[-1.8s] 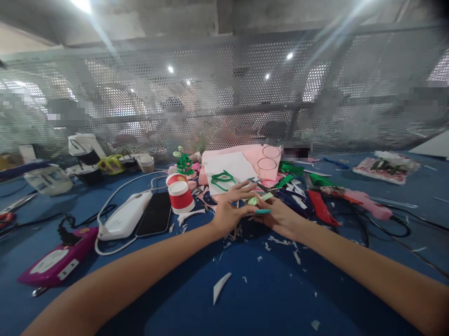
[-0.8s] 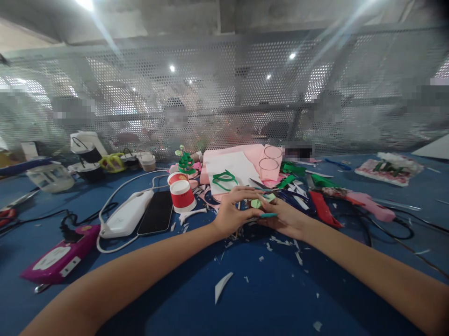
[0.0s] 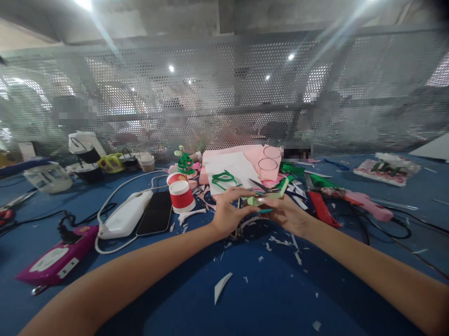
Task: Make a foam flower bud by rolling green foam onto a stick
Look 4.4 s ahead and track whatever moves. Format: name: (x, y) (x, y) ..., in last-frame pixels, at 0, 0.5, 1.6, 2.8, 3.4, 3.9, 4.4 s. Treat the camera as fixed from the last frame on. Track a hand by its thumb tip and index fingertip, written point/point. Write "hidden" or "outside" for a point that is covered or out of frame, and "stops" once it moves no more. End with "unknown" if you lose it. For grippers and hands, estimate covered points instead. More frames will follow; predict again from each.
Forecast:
light green foam strip: (255, 201) (256, 194) (262, 188) (258, 196) (264, 196) (274, 196) (275, 196)
left hand: (260, 209)/(257, 195) (256, 202)/(252, 191) (254, 196)/(257, 190) (256, 206)/(263, 201) (260, 210)/(255, 180) (259, 209)/(253, 180) (260, 207)/(257, 187)
right hand: (263, 201)/(255, 197) (265, 198)/(263, 199) (260, 200)/(255, 195) (259, 192)/(260, 203) (259, 196)/(265, 210) (260, 196)/(259, 208) (265, 190)/(261, 212)

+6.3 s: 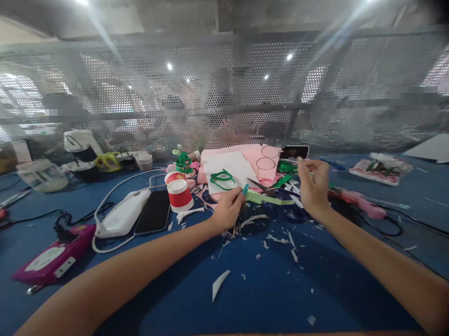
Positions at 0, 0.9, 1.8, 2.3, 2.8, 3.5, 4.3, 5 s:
light green foam strip: (261, 198) (254, 197) (260, 208) (258, 206) (268, 201) (280, 218) (286, 217) (241, 188)
left hand: (246, 192)/(241, 204) (252, 198)/(248, 210) (261, 214)/(270, 203) (260, 212)/(265, 200) (256, 207)/(260, 195) (266, 221)/(273, 208) (267, 227)/(278, 220) (249, 193)/(247, 199)
right hand: (301, 163)/(302, 163) (255, 206)/(256, 208) (261, 212)/(250, 211) (266, 206)/(253, 205) (273, 184)/(264, 201) (272, 220)/(254, 209) (266, 221)/(261, 226) (256, 202)/(258, 205)

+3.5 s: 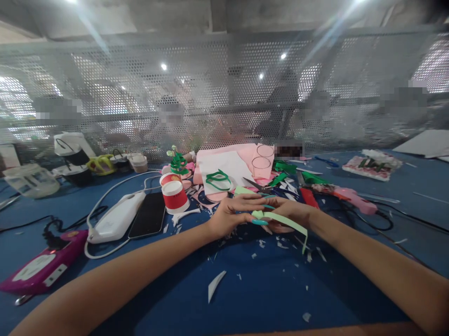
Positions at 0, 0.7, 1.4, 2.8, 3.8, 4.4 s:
light green foam strip: (274, 217) (279, 216) (235, 189) (243, 218) (247, 219) (239, 214)
left hand: (259, 221)/(266, 208) (260, 227)/(271, 219) (243, 193)/(241, 199) (244, 202)/(241, 209) (248, 206)/(241, 211) (247, 199)/(243, 210)
right hand: (266, 220)/(248, 209) (259, 221)/(255, 226) (250, 202)/(252, 205) (244, 214)/(247, 214) (244, 217)/(250, 217) (247, 216)/(253, 216)

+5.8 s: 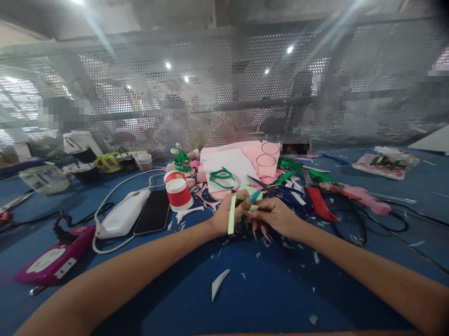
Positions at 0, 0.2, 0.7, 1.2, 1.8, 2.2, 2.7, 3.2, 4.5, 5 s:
light green foam strip: (237, 205) (243, 201) (248, 198) (255, 199) (245, 192) (246, 193) (251, 195) (245, 194) stops
left hand: (254, 201)/(250, 209) (259, 208)/(253, 215) (258, 203)/(253, 217) (253, 199)/(249, 214) (252, 194)/(250, 211) (250, 194)/(252, 210) (246, 188)/(255, 197) (248, 190)/(247, 206) (252, 196)/(254, 208) (254, 202)/(255, 212)
right hand: (247, 214)/(249, 222) (248, 216)/(247, 218) (250, 219)/(246, 218) (248, 212)/(251, 216) (254, 206)/(252, 203) (253, 206)/(247, 202) (263, 189)/(266, 201) (252, 194)/(253, 206) (249, 202)/(246, 206) (249, 205)/(247, 208)

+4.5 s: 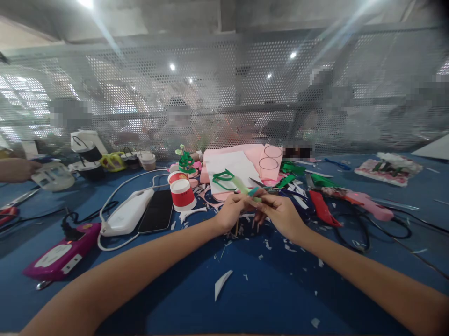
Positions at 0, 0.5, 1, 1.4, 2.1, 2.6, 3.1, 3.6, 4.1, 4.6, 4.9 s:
light green foam strip: (249, 194) (249, 194) (249, 198) (254, 200) (254, 203) (252, 200) stops
left hand: (256, 198)/(259, 210) (258, 204)/(259, 214) (256, 203)/(257, 207) (255, 199)/(255, 204) (258, 208)/(261, 202) (253, 196)/(252, 198) (249, 194)/(246, 194) (257, 201)/(256, 200) (254, 199)/(254, 197) (254, 197)/(252, 196) (254, 197)/(252, 192)

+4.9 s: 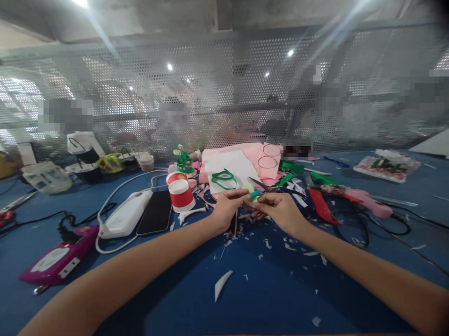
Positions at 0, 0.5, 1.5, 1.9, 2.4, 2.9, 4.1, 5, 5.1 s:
left hand: (253, 196)/(251, 192) (250, 195)/(249, 199) (259, 201)/(259, 196) (261, 204)/(266, 199) (255, 200)/(254, 190) (248, 191)/(255, 184) (255, 205)/(253, 185) stops
right hand: (252, 206)/(251, 208) (251, 211)/(256, 215) (262, 203)/(258, 206) (260, 202)/(268, 204) (249, 213)/(255, 208) (255, 202)/(259, 204) (254, 198)/(249, 202) (253, 199)/(255, 205) (253, 199)/(256, 205)

